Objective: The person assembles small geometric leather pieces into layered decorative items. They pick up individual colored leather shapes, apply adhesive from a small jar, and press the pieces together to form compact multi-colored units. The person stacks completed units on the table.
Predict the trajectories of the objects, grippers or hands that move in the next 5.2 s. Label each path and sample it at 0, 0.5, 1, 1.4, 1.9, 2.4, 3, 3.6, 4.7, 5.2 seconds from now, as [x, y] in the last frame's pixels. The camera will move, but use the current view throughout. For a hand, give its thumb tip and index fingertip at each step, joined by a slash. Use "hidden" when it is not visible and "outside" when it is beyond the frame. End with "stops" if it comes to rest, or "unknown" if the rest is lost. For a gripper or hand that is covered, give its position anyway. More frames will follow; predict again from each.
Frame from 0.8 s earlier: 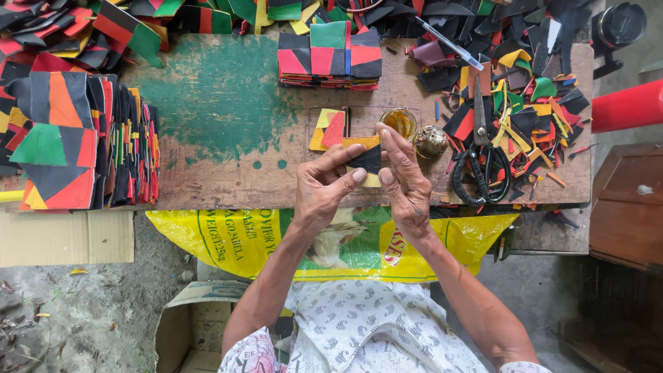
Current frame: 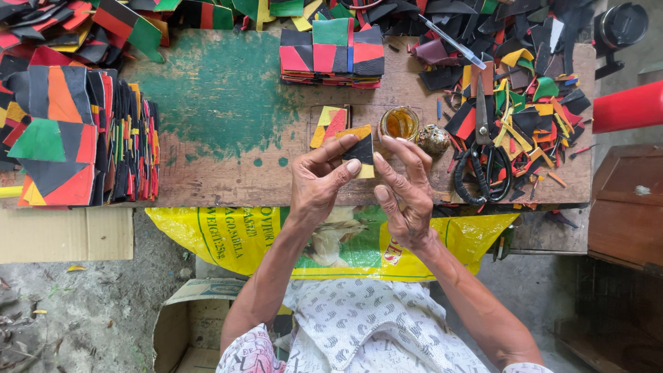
orange, black and yellow leather patch: [355, 153] [358, 153] [362, 160] [348, 146] [281, 130] [289, 130] stops
left hand: [356, 167]/[352, 138] [360, 167]/[356, 140] [363, 173]/[362, 147] [353, 159]/[346, 132] [284, 132]/[282, 114] [292, 134]/[289, 119] [321, 65]/[307, 27] [321, 59]/[322, 22] [356, 166]/[355, 142] [358, 164]/[356, 140]
right hand: [376, 187]/[373, 159] [391, 189]/[385, 140] [388, 180]/[384, 132] [377, 200]/[373, 158] [416, 157]/[404, 138] [424, 152]/[398, 133] [430, 152]/[409, 143] [428, 147]/[407, 142] [374, 176]/[381, 138] [373, 179]/[376, 145]

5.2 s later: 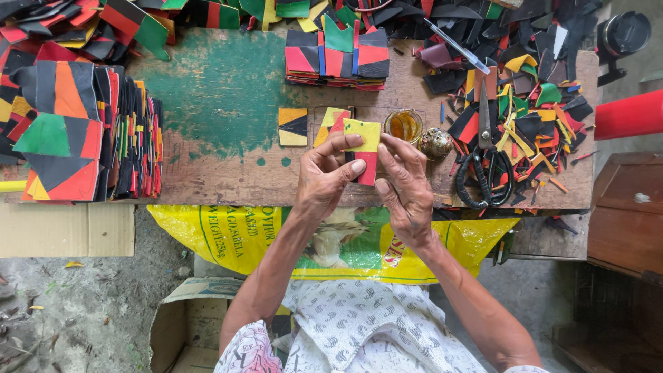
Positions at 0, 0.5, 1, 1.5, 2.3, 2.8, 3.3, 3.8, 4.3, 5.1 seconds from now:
yellow, red and black leather patch: [360, 151] [359, 148] [363, 150] [358, 146] [358, 145] [355, 143] [340, 140] [346, 150] [354, 165] [367, 166]
left hand: [360, 166]/[359, 142] [360, 161]/[358, 138] [362, 164]/[361, 141] [359, 161]/[357, 137] [363, 160]/[359, 136] [359, 159]/[355, 135] [345, 155]/[321, 129] [342, 157]/[322, 121] [352, 161]/[347, 135] [370, 177]/[369, 146]
right hand: [375, 181]/[379, 147] [374, 185]/[375, 158] [374, 185]/[382, 154] [372, 184]/[377, 170] [376, 183]/[382, 149] [370, 192]/[377, 163] [424, 157]/[402, 133] [430, 151]/[413, 142] [429, 140]/[412, 142] [386, 174]/[395, 136]

